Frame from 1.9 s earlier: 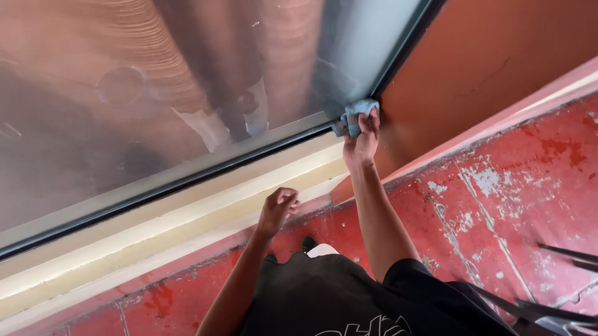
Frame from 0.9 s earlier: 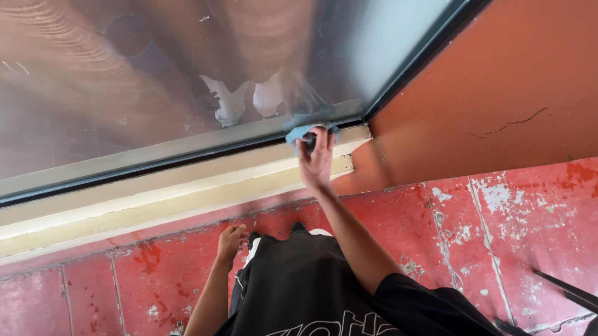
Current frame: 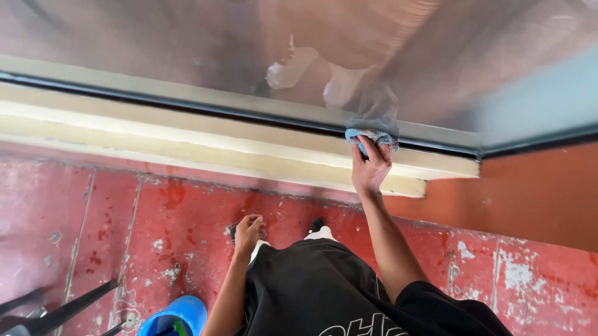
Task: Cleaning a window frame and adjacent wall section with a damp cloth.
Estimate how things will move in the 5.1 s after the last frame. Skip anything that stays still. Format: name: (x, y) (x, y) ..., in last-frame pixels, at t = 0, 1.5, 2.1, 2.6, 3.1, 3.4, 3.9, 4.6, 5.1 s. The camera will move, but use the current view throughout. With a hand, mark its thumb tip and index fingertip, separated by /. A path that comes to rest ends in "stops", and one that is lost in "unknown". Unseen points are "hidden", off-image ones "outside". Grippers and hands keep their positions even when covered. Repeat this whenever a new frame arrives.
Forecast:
blue and gray cloth: (372, 139) (23, 85) outside outside outside outside outside outside outside
left hand: (259, 218)/(261, 217) (24, 100)/(10, 84) outside outside outside outside outside outside outside
right hand: (355, 145)/(361, 134) (28, 101)/(11, 83) outside outside outside outside outside outside outside

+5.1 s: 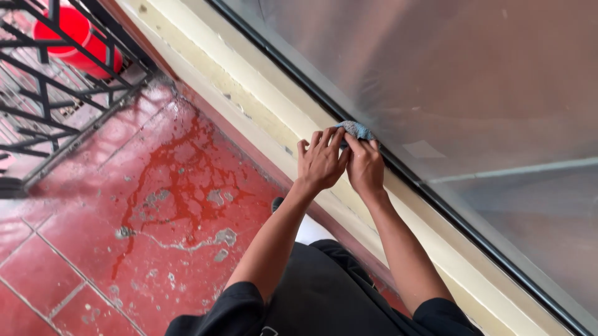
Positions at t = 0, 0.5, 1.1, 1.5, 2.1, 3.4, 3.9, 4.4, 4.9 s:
blue and gray cloth: (354, 132) (260, 48) outside outside outside outside (248, 43) (318, 112) (266, 20)
left hand: (348, 149)/(341, 128) (257, 67)/(249, 47) (190, 3)/outside outside outside outside (231, 61)/(236, 27) (301, 126)/(316, 103) (235, 37)/(245, 2)
right hand: (352, 147)/(347, 130) (261, 69)/(255, 48) (195, 9)/outside outside outside outside (231, 73)/(247, 50) (297, 129)/(320, 113) (248, 46)/(259, 14)

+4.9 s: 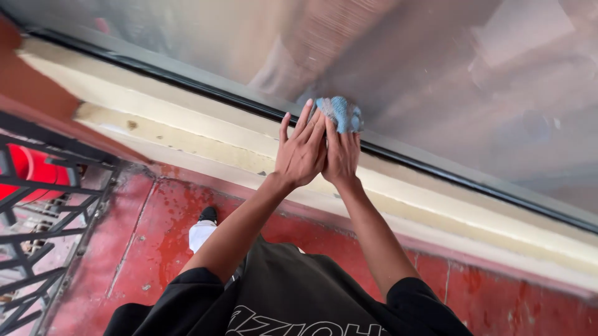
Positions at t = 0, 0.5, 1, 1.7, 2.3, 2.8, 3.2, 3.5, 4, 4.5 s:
blue and gray cloth: (337, 114) outside (198, 56) (253, 7) (193, 52) (128, 12) (139, 61) (79, 0) (70, 18) (155, 74)
left hand: (324, 142)/(323, 110) (205, 63)/(180, 4) (144, 56)/(124, 12) (148, 87)/(159, 78) (154, 92)/(148, 66) (85, 60)/(47, 21) (118, 88)/(100, 62) (44, 16)/outside (72, 33)/(33, 8) (177, 91)/(142, 66)
right hand: (323, 139)/(331, 112) outside (188, 78)/(188, 53) (233, 25)/outside (199, 76)/(197, 76) (129, 38)/(120, 11) (143, 87)/(142, 80) (84, 37)/(82, 25) (102, 56)/(100, 45) (174, 107)/(163, 81)

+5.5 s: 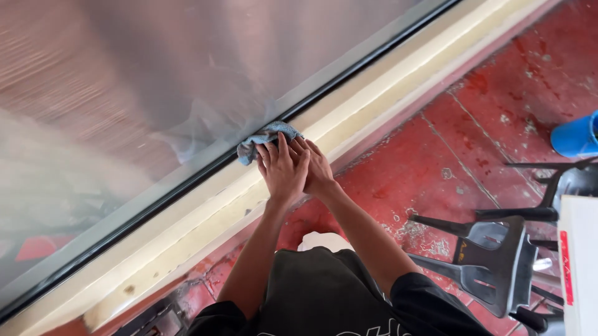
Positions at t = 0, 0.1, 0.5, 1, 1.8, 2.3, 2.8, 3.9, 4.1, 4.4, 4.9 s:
blue and gray cloth: (264, 140) (283, 127) (332, 93) (417, 32) outside outside outside outside outside outside outside
left hand: (308, 151)/(278, 132) (321, 142)/(295, 123) (370, 108)/(345, 88) (451, 50)/(431, 28) outside outside outside outside outside outside outside
right hand: (284, 172)/(280, 139) (298, 165)/(296, 129) (339, 136)/(341, 99) (411, 80)/(419, 43) (504, 2)/outside outside outside outside outside outside outside

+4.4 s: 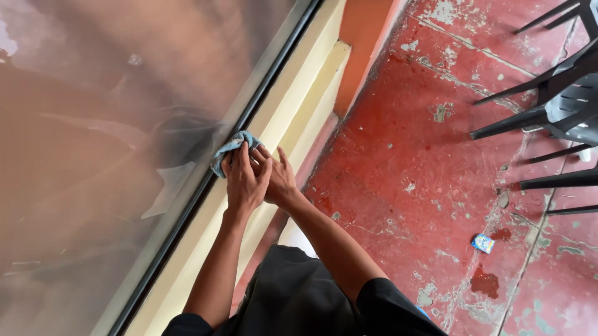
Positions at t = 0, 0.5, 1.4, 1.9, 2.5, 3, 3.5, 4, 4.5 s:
blue and gray cloth: (234, 149) (298, 45) outside (427, 13) outside outside outside outside outside
left hand: (269, 161)/(243, 140) (330, 57)/(307, 38) outside (425, 29)/(416, 26) outside outside outside outside outside
right hand: (249, 189)/(240, 152) (309, 89)/(304, 53) (342, 31)/outside (438, 31)/(434, 6) outside outside outside outside outside

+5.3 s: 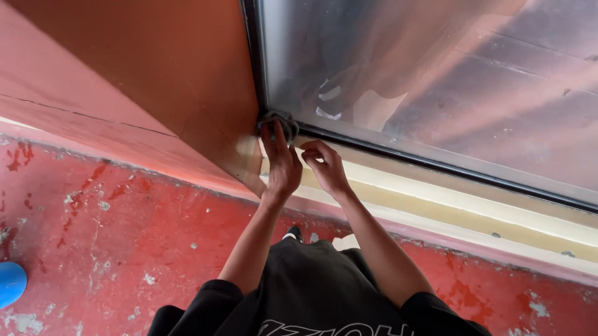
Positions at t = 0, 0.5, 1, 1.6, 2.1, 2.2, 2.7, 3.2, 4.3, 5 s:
blue and gray cloth: (278, 125) (301, 133) (284, 127) (278, 125) (332, 139) (347, 144) (442, 170) (402, 158) (313, 134) (456, 174)
left hand: (291, 147)/(274, 121) (302, 140)/(299, 128) (293, 149)/(291, 129) (282, 148)/(281, 129) (329, 160)/(334, 145) (343, 163)/(349, 149) (436, 188)/(446, 175) (390, 173)/(396, 166) (309, 154)/(315, 135) (450, 192)/(456, 177)
right hand: (308, 156)/(305, 146) (323, 147)/(320, 137) (298, 147)/(296, 122) (290, 150)/(280, 123) (335, 163)/(333, 140) (351, 167)/(351, 144) (442, 191)/(449, 171) (408, 178)/(407, 159) (324, 165)/(317, 131) (460, 194)/(461, 172)

